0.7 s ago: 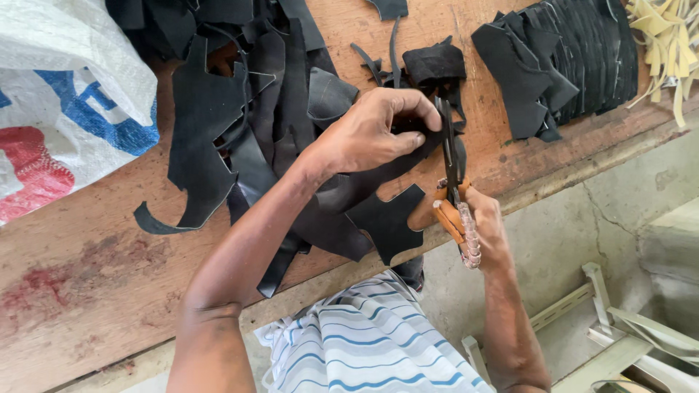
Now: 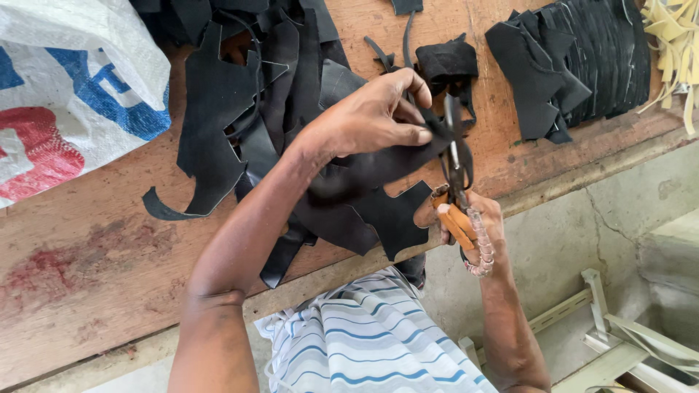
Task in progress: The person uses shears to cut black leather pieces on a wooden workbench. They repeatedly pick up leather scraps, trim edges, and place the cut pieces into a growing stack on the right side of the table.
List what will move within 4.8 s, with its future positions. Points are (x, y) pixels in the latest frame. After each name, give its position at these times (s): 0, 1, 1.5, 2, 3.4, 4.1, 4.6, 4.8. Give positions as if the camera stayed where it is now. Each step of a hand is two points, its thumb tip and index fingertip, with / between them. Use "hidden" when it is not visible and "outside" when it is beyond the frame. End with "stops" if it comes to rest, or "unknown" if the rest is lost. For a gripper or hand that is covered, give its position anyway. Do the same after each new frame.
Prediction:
large shears with orange wrapped handles: (458, 188) (442, 194) (443, 181) (443, 178) (497, 149) (535, 193) (505, 175) (501, 171)
curved black leather piece: (395, 159) (416, 112) (416, 136) (414, 133) (456, 127) (525, 81) (512, 81) (512, 81)
wide black leather strip: (447, 62) (447, 62) (447, 62) (447, 62) (447, 62) (447, 62) (420, 45) (405, 18)
thin black leather trimming: hidden hidden (377, 179) (419, 166) hidden (384, 189) (396, 190) (450, 131)
left hand: (424, 135)/(423, 114) (429, 96)/(425, 102) (434, 119)/(429, 127) (431, 115)/(431, 119) (466, 145)/(463, 123) (527, 93)/(559, 92) (424, 124)/(436, 68) (412, 100)/(421, 51)
right hand: (440, 205)/(439, 204) (436, 223)/(420, 213) (430, 198)/(427, 189) (434, 193)/(426, 193) (457, 173)/(462, 163) (531, 207)/(505, 187) (479, 188)/(480, 178) (478, 184)/(479, 175)

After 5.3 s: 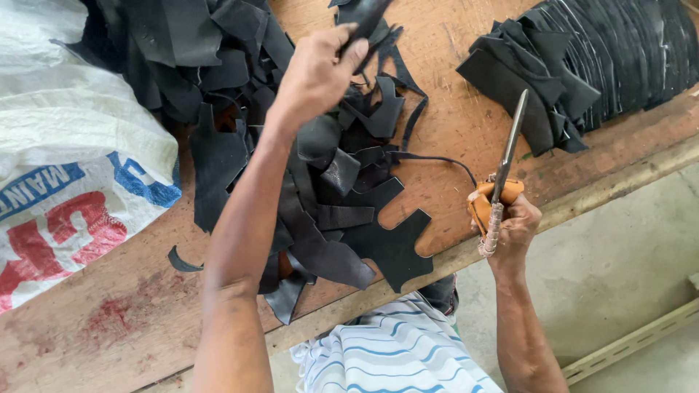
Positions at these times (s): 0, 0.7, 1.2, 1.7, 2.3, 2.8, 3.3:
large shears with orange wrapped handles: (500, 180) (495, 178) (497, 190) (463, 197) (470, 206) (478, 213) (482, 218)
wide black leather strip: (366, 22) (356, 31) (379, 60) (402, 108) (408, 121) (392, 143) (359, 116)
left hand: (362, 47)/(366, 31) outside (368, 56)/(359, 52) (370, 104)/(411, 94) (382, 124)/(414, 121) (387, 129)/(391, 95) (329, 114)/(317, 86)
right hand: (475, 196)/(478, 194) (473, 194)/(476, 190) (467, 212)/(469, 201) (467, 212)/(448, 215) (476, 225)/(457, 232) (478, 229)/(462, 232) (457, 250)/(452, 229)

